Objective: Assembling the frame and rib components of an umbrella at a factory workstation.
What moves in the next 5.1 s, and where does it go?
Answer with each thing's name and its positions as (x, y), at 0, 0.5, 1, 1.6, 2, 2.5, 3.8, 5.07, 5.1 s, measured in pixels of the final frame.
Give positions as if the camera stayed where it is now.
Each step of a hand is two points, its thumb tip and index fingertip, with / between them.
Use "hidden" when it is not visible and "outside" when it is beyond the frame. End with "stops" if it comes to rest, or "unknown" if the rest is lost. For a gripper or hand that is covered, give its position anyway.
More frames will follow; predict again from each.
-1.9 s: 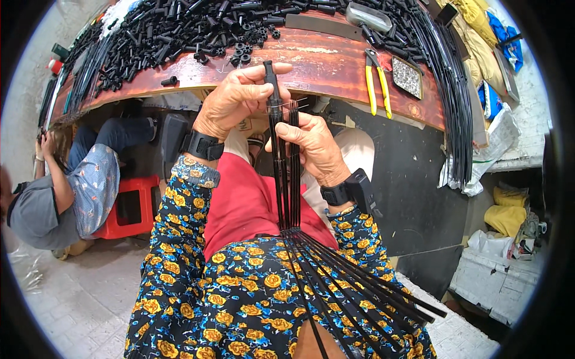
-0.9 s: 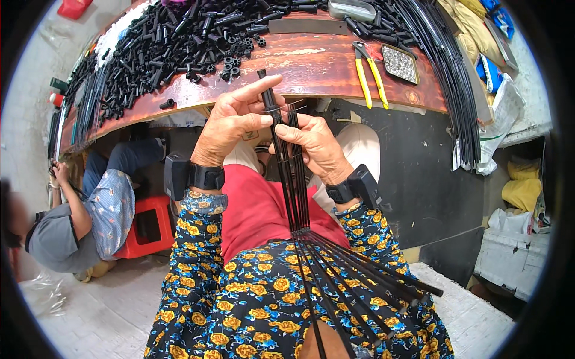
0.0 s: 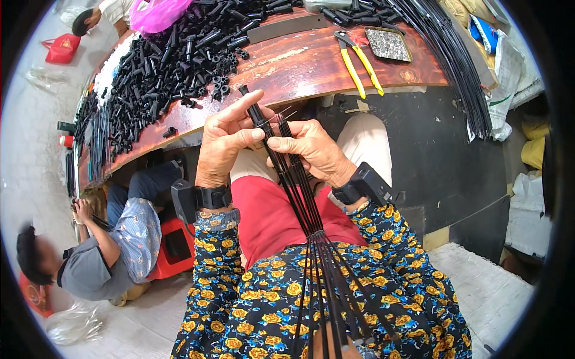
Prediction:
black umbrella rib frame: (301, 196) (299, 187) (296, 192) (310, 178) (254, 165) (252, 174) (241, 165) (231, 167) (229, 166)
left hand: (261, 135)/(258, 93) (257, 142)/(250, 91) (247, 154)/(226, 107) (285, 309)/(269, 160) (233, 117)/(223, 107) (222, 121)/(219, 116) (211, 111)/(215, 112) (184, 119)/(202, 115) (185, 120)/(203, 116)
right hand: (272, 140)/(267, 139) (269, 144)/(263, 142) (269, 154)/(252, 149) (277, 136)/(270, 129) (238, 132)/(231, 123) (231, 145)/(220, 122) (227, 131)/(235, 146) (209, 137)/(212, 138) (207, 137)/(211, 138)

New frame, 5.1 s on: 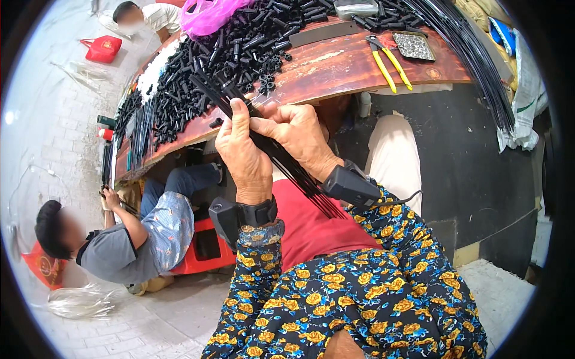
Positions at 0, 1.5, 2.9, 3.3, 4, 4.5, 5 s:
black umbrella rib frame: (271, 149) (274, 145) (271, 146) (275, 146) (284, 146) (274, 154) (275, 140)
yellow-handled pliers: (387, 61) (387, 61) (387, 61) (387, 61) (387, 61) (381, 69) (354, 88)
left hand: (235, 103)/(250, 103) (231, 110)/(257, 101) (230, 118)/(266, 95) (232, 121)/(269, 103) (237, 126)/(274, 104) (223, 126)/(268, 131) (232, 110)/(275, 122)
right hand: (253, 121)/(256, 124) (264, 125)/(277, 113) (271, 131)/(273, 117) (276, 122)/(281, 136) (287, 123)/(292, 136) (382, 97)/(381, 88) (366, 101)/(365, 88)

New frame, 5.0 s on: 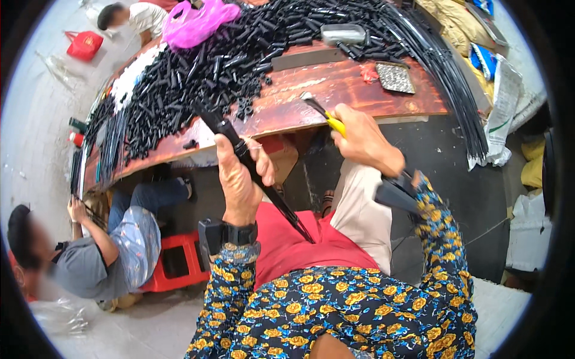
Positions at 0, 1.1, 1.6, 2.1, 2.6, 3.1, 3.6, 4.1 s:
black umbrella rib frame: (253, 173) (266, 170) (276, 173) (274, 174) (276, 173) (273, 169) (278, 165) (260, 169)
yellow-handled pliers: (332, 120) (324, 171) (333, 184) (334, 186) (334, 183) (327, 172) (328, 147) (307, 149)
left hand: (212, 139)/(254, 154) (268, 156)/(289, 133) (305, 180)/(302, 148) (306, 183)/(301, 149) (312, 188)/(306, 155) (226, 139)/(300, 150) (234, 133)/(303, 136) (209, 142)/(276, 125)
right hand: (342, 132)/(342, 120) (341, 209)/(323, 194) (339, 221)/(334, 219) (346, 224)/(340, 210) (351, 220)/(347, 196) (343, 187)/(343, 171) (357, 149)/(354, 140) (335, 162)/(312, 124)

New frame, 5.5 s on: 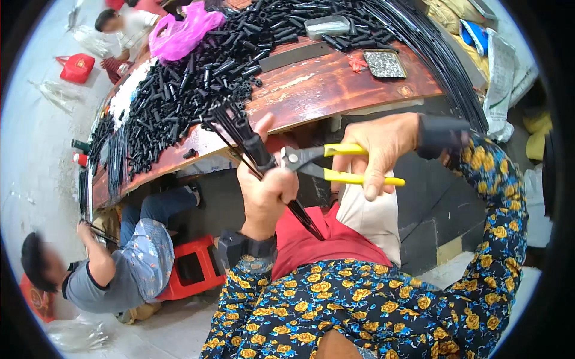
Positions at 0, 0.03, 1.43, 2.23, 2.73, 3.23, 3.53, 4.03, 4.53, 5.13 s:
yellow-handled pliers: (332, 164) (333, 166) (327, 167) (325, 173) (378, 78) (358, 54) (354, 52) (374, 38) (379, 63) (316, 103)
left hand: (269, 168)/(278, 129) (292, 168)/(287, 132) (293, 173)/(293, 140) (211, 155)/(290, 145) (209, 154)/(281, 141) (216, 145)/(278, 148) (218, 142)/(279, 147) (217, 143)/(279, 147) (219, 152)/(282, 137) (280, 154)/(272, 141)
right hand: (366, 197)/(347, 182) (376, 207)/(355, 197) (343, 195)/(340, 180) (342, 196)/(353, 195) (383, 100)/(383, 96) (378, 65)/(376, 60) (372, 62)/(371, 59) (372, 61)/(372, 55) (358, 87)/(355, 78) (290, 148)/(284, 135)

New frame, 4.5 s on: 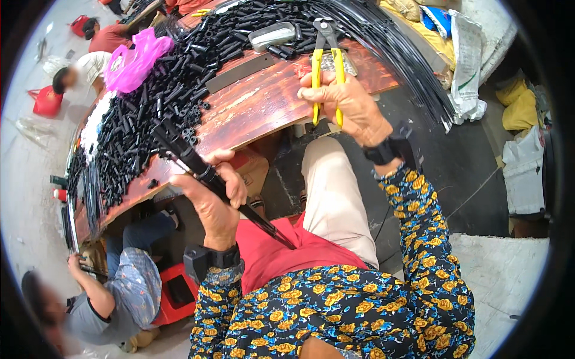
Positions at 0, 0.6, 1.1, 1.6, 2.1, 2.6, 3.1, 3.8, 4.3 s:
black umbrella rib frame: (220, 187) (215, 196) (215, 193) (214, 195) (216, 192) (214, 193) (212, 192) (199, 203) (202, 201)
yellow-handled pliers: (327, 65) (255, 119) (235, 117) (242, 130) (243, 128) (246, 130) (239, 134) (250, 165) (247, 168)
left hand: (170, 179)/(232, 155) (227, 174)/(222, 160) (182, 185)/(218, 143) (163, 180)/(212, 141) (167, 177)/(215, 139) (165, 176)/(221, 152) (163, 178)/(213, 143) (150, 197)/(211, 155) (152, 188)/(214, 160)
right hand: (305, 93)/(303, 83) (233, 168)/(229, 155) (220, 167)/(215, 158) (210, 167)/(211, 154) (212, 165)/(211, 155) (213, 165)/(213, 157) (214, 172)/(210, 163) (262, 174)/(266, 160) (274, 170)/(266, 155)

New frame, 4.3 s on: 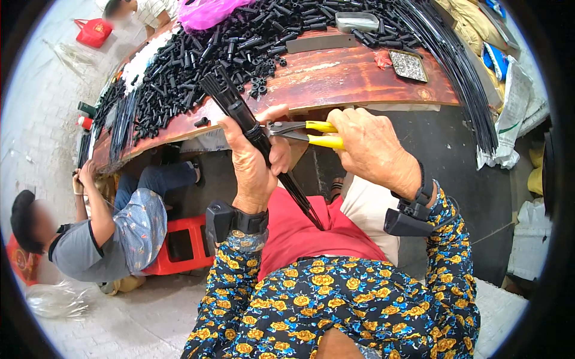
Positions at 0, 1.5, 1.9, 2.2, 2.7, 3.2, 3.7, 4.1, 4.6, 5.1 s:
black umbrella rib frame: (264, 150) (267, 148) (263, 150) (265, 150) (262, 154) (266, 152) (257, 155) (261, 149) (235, 167) (231, 168)
yellow-handled pliers: (314, 133) (315, 128) (309, 130) (312, 132) (319, 135) (322, 125) (318, 131) (319, 122) (349, 72) (347, 81)
left hand: (214, 121)/(287, 113) (219, 118)/(290, 110) (217, 120)/(285, 110) (219, 120)/(289, 112) (212, 125)/(285, 109) (217, 118)/(291, 110) (206, 124)/(272, 106) (208, 121)/(275, 104) (177, 143)/(231, 111) (167, 144)/(224, 109)
right hand: (339, 142)/(338, 125) (349, 131)/(332, 100) (338, 132)/(336, 115) (337, 132)/(334, 108) (337, 139)/(336, 121) (345, 112)/(348, 104) (331, 124)/(338, 112) (330, 117)/(332, 109) (345, 85)/(363, 69) (299, 223)/(302, 214)

